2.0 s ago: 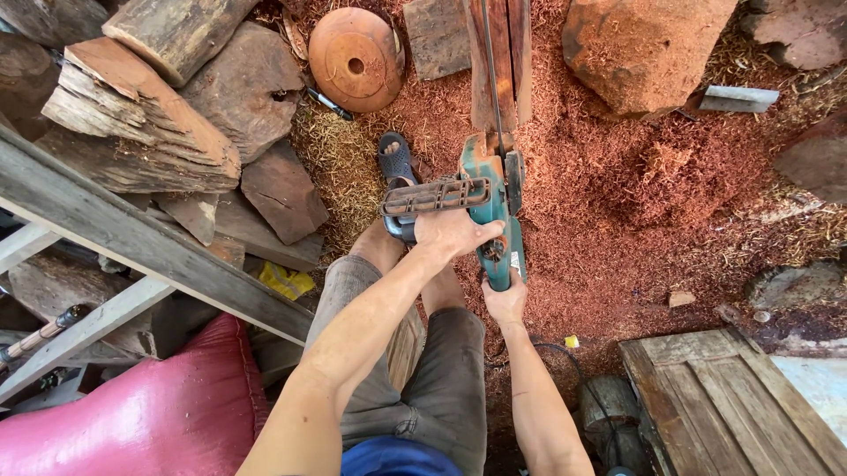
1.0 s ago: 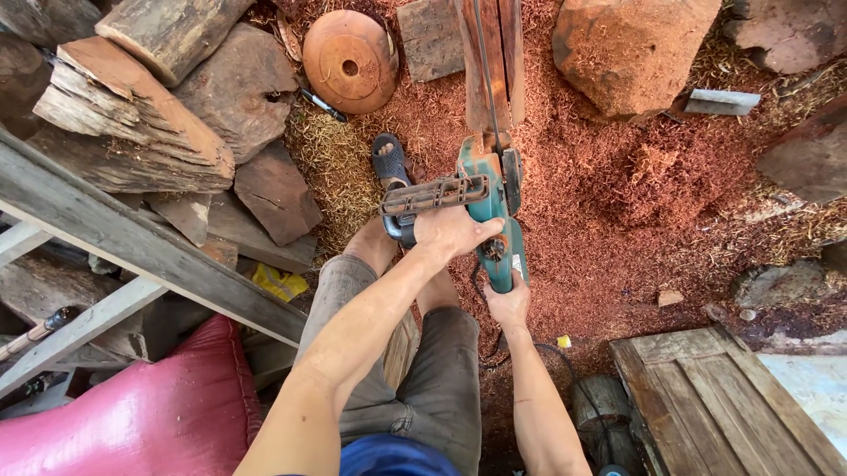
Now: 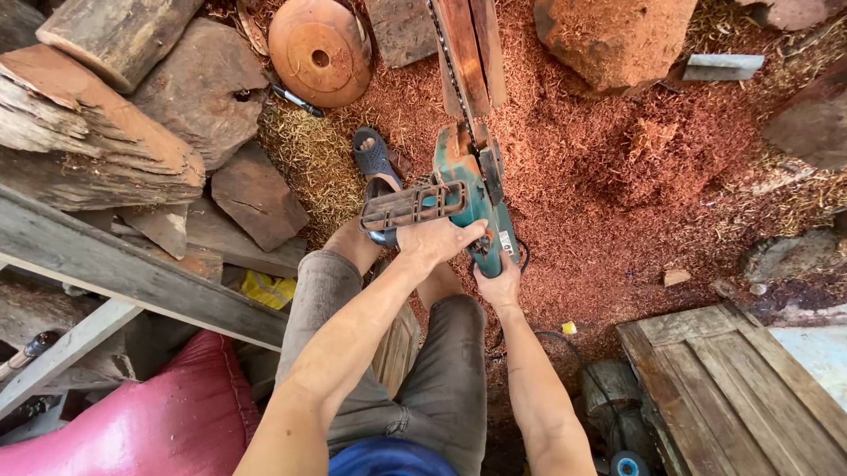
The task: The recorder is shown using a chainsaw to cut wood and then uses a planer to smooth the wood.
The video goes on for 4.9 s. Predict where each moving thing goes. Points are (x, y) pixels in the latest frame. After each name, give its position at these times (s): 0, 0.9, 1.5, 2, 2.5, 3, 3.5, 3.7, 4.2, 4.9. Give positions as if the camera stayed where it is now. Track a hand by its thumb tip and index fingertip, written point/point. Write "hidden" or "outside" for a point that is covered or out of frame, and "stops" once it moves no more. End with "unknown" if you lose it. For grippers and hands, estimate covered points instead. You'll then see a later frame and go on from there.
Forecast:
left hand: (485, 228)/(464, 209) (485, 227)/(460, 218) (492, 221)/(470, 200) (488, 219)/(466, 199) (489, 216)/(460, 190) (490, 214)/(466, 195) (490, 213)/(464, 192) (488, 214)/(467, 199) stops

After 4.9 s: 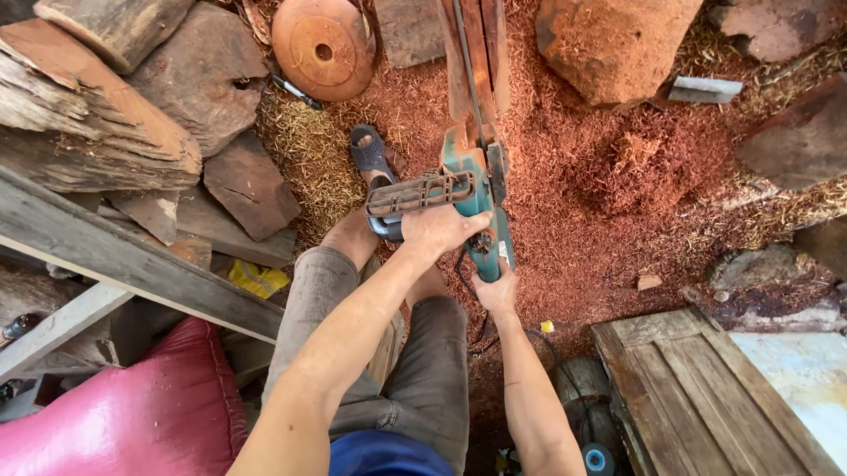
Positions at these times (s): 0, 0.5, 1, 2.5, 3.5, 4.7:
teal electric chainsaw: (471, 175) (471, 180) (471, 178) (390, 208) (350, 190) (385, 211)
reddish wood block with lengthwise cuts: (474, 46) (474, 46) (474, 46) (474, 46) outside (530, 0)
left hand: (491, 220)/(467, 205) (491, 220)/(469, 201) (494, 220)/(466, 207) (412, 264)/(370, 238) (363, 233)/(359, 236) (395, 260)/(366, 242)
right hand: (475, 272)/(484, 263) (475, 274)/(483, 264) (476, 274)/(484, 262) (505, 264)/(487, 222) (500, 35)/outside (500, 122)/(545, 79)

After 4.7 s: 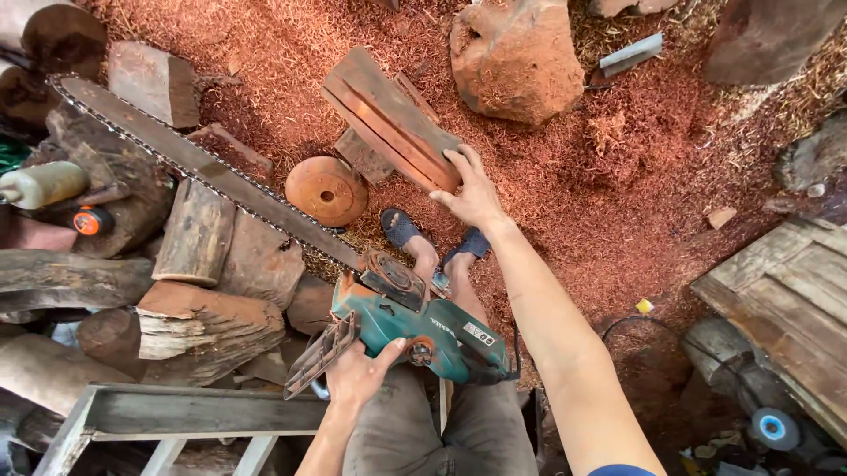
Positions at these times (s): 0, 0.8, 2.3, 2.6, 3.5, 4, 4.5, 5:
teal electric chainsaw: (381, 311) (447, 286) (452, 242) (450, 238) (451, 236) stops
reddish wood block with lengthwise cuts: (393, 122) (370, 136) stops
left hand: (403, 345)/(381, 339) (471, 328)/(430, 290) (470, 263)/(441, 279) (471, 262)/(439, 276) (473, 255)/(448, 271) (475, 253)/(449, 266) (474, 255)/(453, 262) (474, 249)/(454, 261)
right hand: (430, 199)/(445, 150) (498, 372)/(516, 330) (500, 315)/(513, 295) (500, 313)/(510, 293) (505, 312)/(513, 300) (510, 312)/(519, 300) stops

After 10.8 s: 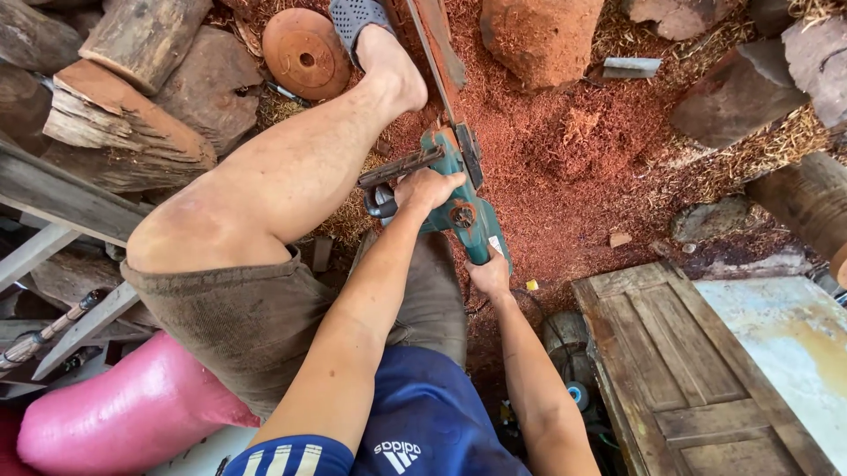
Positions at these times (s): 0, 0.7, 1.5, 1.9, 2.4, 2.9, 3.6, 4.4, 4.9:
left hand: (464, 179)/(432, 184) (461, 184)/(438, 190) (468, 188)/(449, 192) (465, 189)/(447, 194) (465, 187)/(450, 193) (466, 180)/(445, 183) (468, 179)/(446, 184) (475, 186)/(435, 189) (439, 198)/(428, 189)

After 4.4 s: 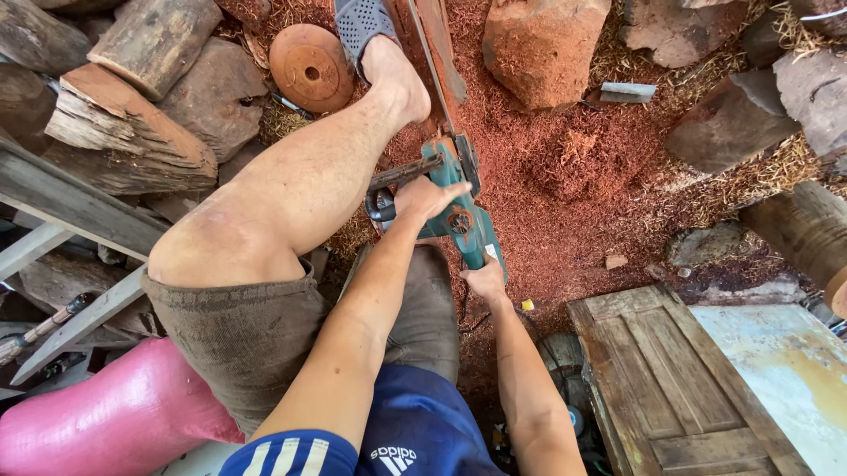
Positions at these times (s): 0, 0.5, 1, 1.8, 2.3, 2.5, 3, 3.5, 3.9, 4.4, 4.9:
left hand: (468, 194)/(429, 197) (433, 206)/(422, 197) (427, 199)/(420, 193) stops

